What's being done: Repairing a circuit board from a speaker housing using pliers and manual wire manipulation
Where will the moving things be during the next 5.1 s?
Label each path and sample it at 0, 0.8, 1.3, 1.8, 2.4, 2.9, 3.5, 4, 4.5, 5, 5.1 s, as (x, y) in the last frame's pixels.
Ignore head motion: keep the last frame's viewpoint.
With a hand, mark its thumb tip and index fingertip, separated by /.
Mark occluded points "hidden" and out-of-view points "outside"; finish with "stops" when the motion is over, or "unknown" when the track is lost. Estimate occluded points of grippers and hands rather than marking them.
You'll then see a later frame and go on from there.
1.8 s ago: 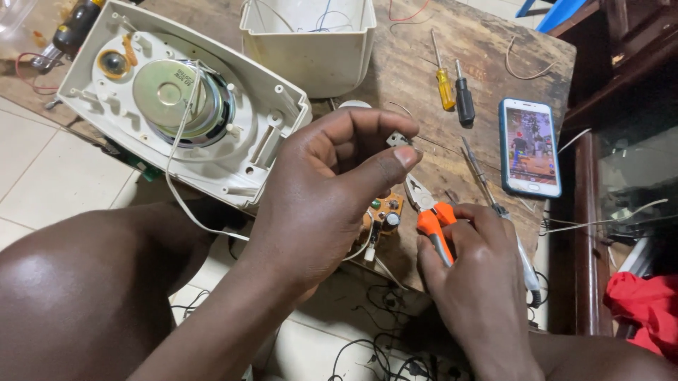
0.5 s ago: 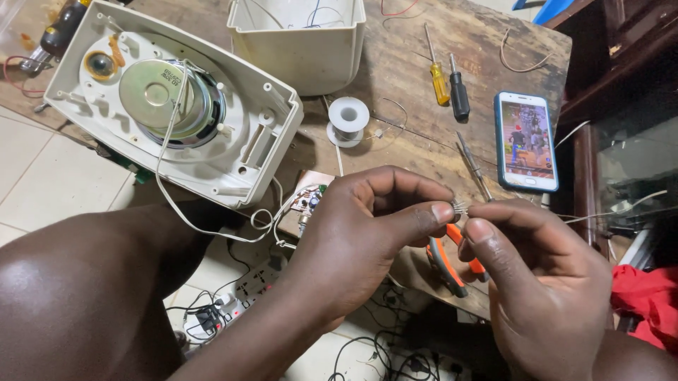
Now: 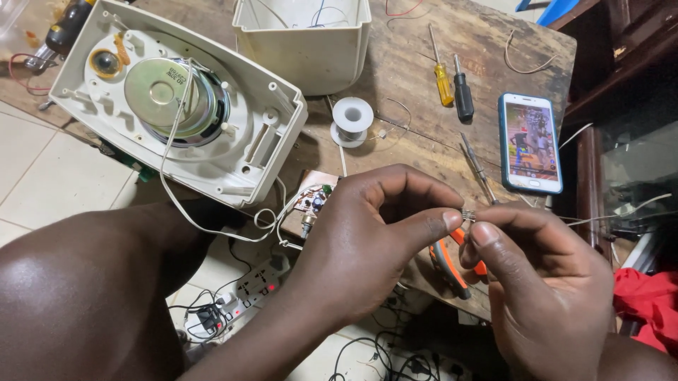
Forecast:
small multi-pin chip: (466, 215) (472, 221) (478, 232) (469, 227) (466, 228) (460, 223) (472, 233) (469, 229) (463, 230) (468, 223) (472, 225)
left hand: (459, 216)/(458, 206) (459, 221)/(467, 216) (464, 229)/(473, 225) (455, 227)/(464, 224) (454, 236)/(462, 234) (459, 235)/(466, 214) (472, 242)/(481, 235) (462, 227)/(468, 224) (452, 232)/(460, 226) (467, 225)/(461, 223) (469, 227)/(464, 223)
right hand: (477, 228)/(478, 217) (482, 231)/(481, 223) (490, 232)/(483, 231) (468, 235)/(480, 229) (463, 237)/(471, 230) (475, 231)/(481, 224) (485, 238)/(487, 233) (469, 243)/(477, 225) (462, 245)/(473, 227) (473, 234)/(478, 230) (474, 233)/(477, 230)

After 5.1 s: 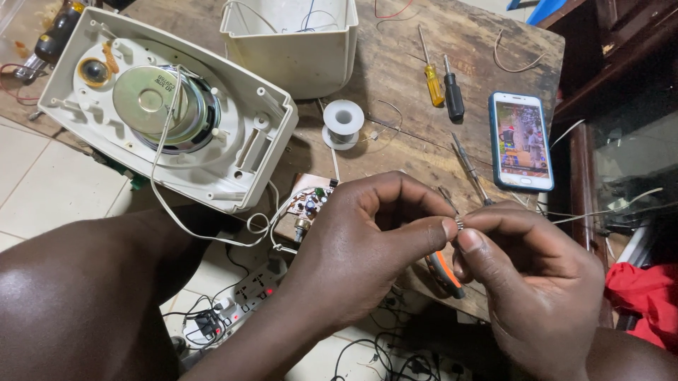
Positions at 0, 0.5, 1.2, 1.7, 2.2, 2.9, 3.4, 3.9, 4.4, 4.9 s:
small multi-pin chip: (459, 223) (458, 232) (452, 213) (460, 220) (447, 221) (421, 222) (428, 221) (415, 225) (412, 221) (404, 220)
orange and green circuit board: (312, 205) (312, 205) (312, 205) (312, 205) (312, 205) (352, 214) (360, 213) stops
left hand: (455, 226)/(451, 222) (447, 235)/(454, 232) (445, 220)/(446, 213) (447, 221)/(450, 218) (384, 177)/(388, 175) (330, 215)/(328, 171) (350, 227)/(333, 186) (349, 225)/(344, 170) (349, 226)/(359, 171) (363, 235)/(354, 197)
right hand: (461, 231)/(464, 228) (467, 235)/(461, 246) (467, 235)/(472, 223) (466, 232)/(474, 218) (448, 226)/(456, 219) (423, 231)/(424, 221) (430, 231)/(431, 220) (422, 234)/(417, 227) (418, 229)/(414, 219) (405, 232)/(409, 216)

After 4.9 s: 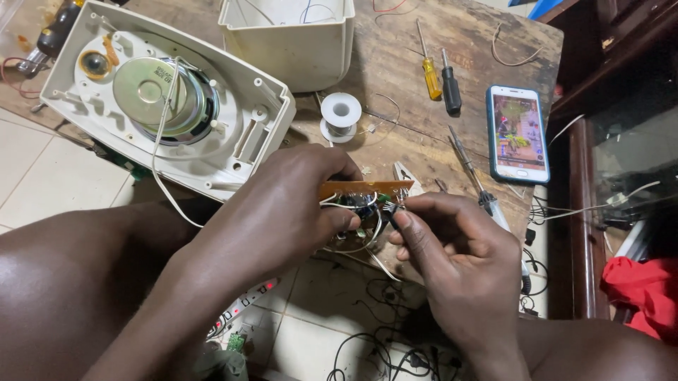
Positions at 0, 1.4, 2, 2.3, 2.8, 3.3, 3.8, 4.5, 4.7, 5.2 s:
small multi-pin chip: (398, 207) (387, 208) (387, 208) (384, 209) stops
left hand: (358, 222)/(350, 186) (367, 219)/(368, 206) (365, 219)/(368, 203) (368, 221)/(369, 203) (366, 223)/(374, 204) (366, 223)/(371, 198) (364, 223)/(370, 202) (366, 227)/(372, 199) (367, 226)/(373, 203) (375, 229)/(378, 208)
right hand: (399, 219)/(403, 203) (393, 216)/(392, 207) (394, 214)/(395, 210) (391, 215)/(392, 214) (392, 218)/(393, 217) (386, 224)/(391, 216) (388, 222)/(394, 219) (388, 221)/(390, 209) (386, 222)/(386, 207) (391, 223)/(390, 213)

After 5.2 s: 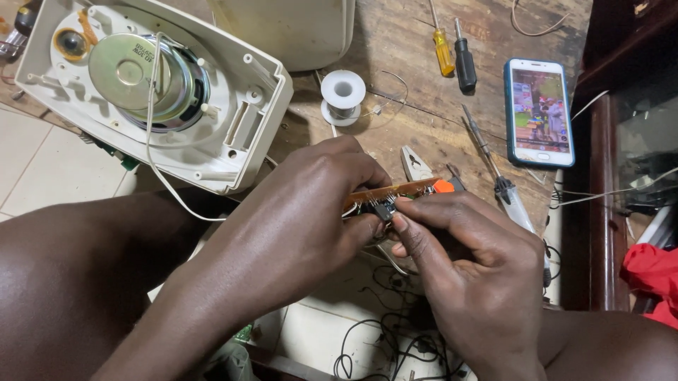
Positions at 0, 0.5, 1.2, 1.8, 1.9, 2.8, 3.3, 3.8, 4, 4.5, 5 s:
small multi-pin chip: (392, 207) (392, 207) (395, 205) (401, 206) (401, 204) (401, 201) (400, 205) (399, 202) (400, 199) (400, 195) (404, 195)
left hand: (381, 224)/(385, 200) (381, 224)/(386, 200) (385, 227)/(388, 197) (382, 222)/(385, 197) (381, 221)/(385, 195) (380, 219)/(384, 192) (378, 218)/(385, 191) (381, 217)/(385, 189) (380, 214)/(384, 183) (374, 208)/(386, 190) (383, 208)/(394, 176)
right hand: (399, 218)/(398, 206) (400, 217)/(400, 206) (400, 216)/(400, 205) (402, 221)/(408, 201) (401, 219)/(406, 201) (399, 214)/(409, 197) (402, 214)/(409, 204) (397, 215)/(406, 201) (399, 210)/(411, 200) (396, 208)/(407, 191) (406, 204)/(411, 188)

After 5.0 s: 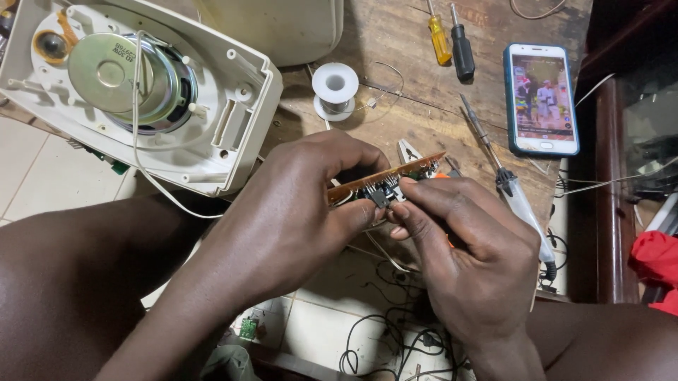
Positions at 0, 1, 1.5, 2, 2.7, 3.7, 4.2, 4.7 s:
small multi-pin chip: (397, 192) (400, 191) (401, 189) (406, 191) (418, 183) stops
orange and green circuit board: (371, 184) (382, 183) (386, 185) (386, 184) (385, 186) (396, 185) stops
left hand: (375, 206)/(386, 172) (380, 204)/(404, 173) (372, 202)/(407, 180) (376, 201)/(408, 176) (400, 210)/(404, 167) (404, 195)/(429, 190) (404, 199)/(428, 187) (398, 203)/(427, 187)
right hand: (399, 201)/(403, 184) (403, 202)/(400, 180) (405, 201)/(403, 182) (411, 201)/(411, 176) (419, 196)/(420, 176) stops

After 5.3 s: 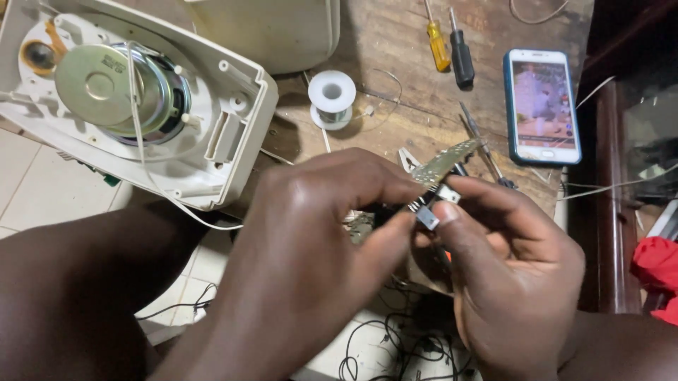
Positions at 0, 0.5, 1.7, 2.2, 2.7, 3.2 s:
small multi-pin chip: (447, 194) hidden (467, 198) (437, 197) hidden hidden
orange and green circuit board: (426, 185) (490, 168) (440, 198) (413, 193) (371, 180) (339, 193)
left hand: (413, 219)/(426, 194) (498, 238)/(485, 225) (425, 210)/(435, 192) (394, 199)/(421, 187) (334, 174)/(373, 146) (291, 164)/(326, 157)
right hand: (441, 211)/(454, 185) (496, 236)/(531, 201) (474, 207)/(479, 177) (438, 217)/(445, 190) (412, 228)/(443, 165) (407, 225)/(415, 190)

